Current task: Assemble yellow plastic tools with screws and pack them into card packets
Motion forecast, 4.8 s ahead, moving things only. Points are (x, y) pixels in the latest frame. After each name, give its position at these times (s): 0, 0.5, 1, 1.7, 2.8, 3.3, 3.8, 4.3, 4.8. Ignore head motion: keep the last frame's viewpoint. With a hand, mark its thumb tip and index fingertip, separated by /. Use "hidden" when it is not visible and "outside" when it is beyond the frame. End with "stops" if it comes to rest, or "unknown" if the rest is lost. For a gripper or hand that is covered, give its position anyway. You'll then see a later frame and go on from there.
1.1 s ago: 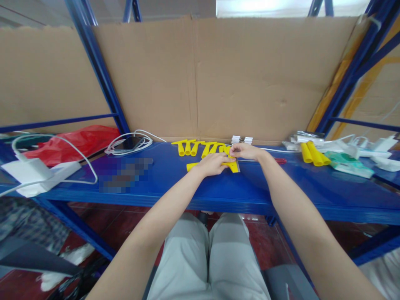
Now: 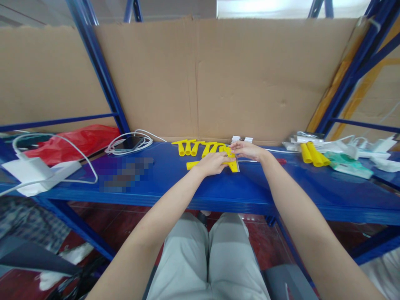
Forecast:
yellow plastic scraper: (216, 164) (215, 163) (213, 162) (210, 161) (208, 160) (205, 159) (200, 152) (208, 157) (205, 159)
left hand: (226, 164)/(235, 160) (227, 163)/(234, 158) (223, 160)/(228, 157) (220, 160)/(224, 153) (218, 158)/(221, 147) (215, 154)/(219, 147) (210, 142)/(214, 133) (217, 153)/(225, 143) (216, 155)/(221, 148)
right hand: (231, 153)/(230, 148) (230, 155)/(226, 147) (228, 157)/(222, 147) (226, 158)/(220, 146) (223, 155)/(221, 145) (223, 151)/(220, 142) (251, 149)/(247, 146) (251, 151)/(248, 147) (225, 160)/(227, 161)

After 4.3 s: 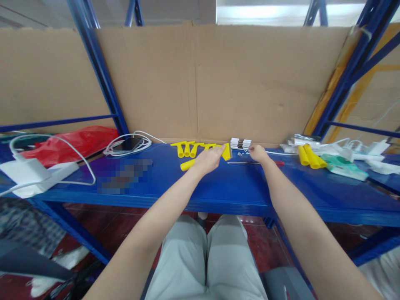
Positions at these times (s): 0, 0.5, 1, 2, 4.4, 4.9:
yellow plastic scraper: (206, 159) (204, 161) (204, 162) (196, 145) (201, 169) (201, 169)
left hand: (216, 155)/(223, 145) (215, 156)/(220, 150) (215, 157)/(221, 150) (200, 138)/(203, 134) (218, 155)/(216, 154) (218, 155)/(217, 154)
right hand: (249, 153)/(246, 149) (223, 162)/(226, 163) (225, 166)/(226, 167) (254, 153)/(249, 150) (218, 154)/(220, 153) (218, 155)/(219, 154)

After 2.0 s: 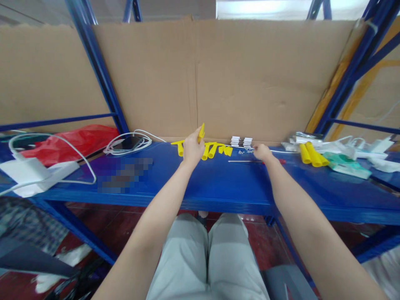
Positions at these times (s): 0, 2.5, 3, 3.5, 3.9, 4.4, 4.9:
yellow plastic scraper: (196, 143) (202, 168) stops
left hand: (201, 137)/(203, 133) (218, 153)/(217, 152) stops
right hand: (254, 152)/(250, 148) (219, 153)/(220, 152) (218, 154)/(220, 152) (218, 153)/(222, 149) stops

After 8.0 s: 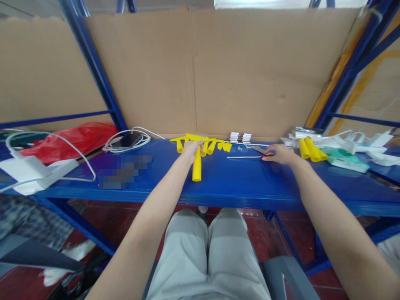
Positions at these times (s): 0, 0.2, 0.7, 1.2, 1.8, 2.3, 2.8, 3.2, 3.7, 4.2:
red-handled screwdriver: (259, 152) (257, 150) (251, 144) (248, 147) (247, 147) (246, 144) (243, 150) (240, 150) stops
left hand: (204, 142)/(203, 141) (204, 143)/(203, 142) (209, 147)/(208, 146) (213, 150)/(212, 149) (215, 151)/(213, 150) (214, 150)/(213, 152) (209, 152)/(208, 153) (206, 153)/(206, 154) stops

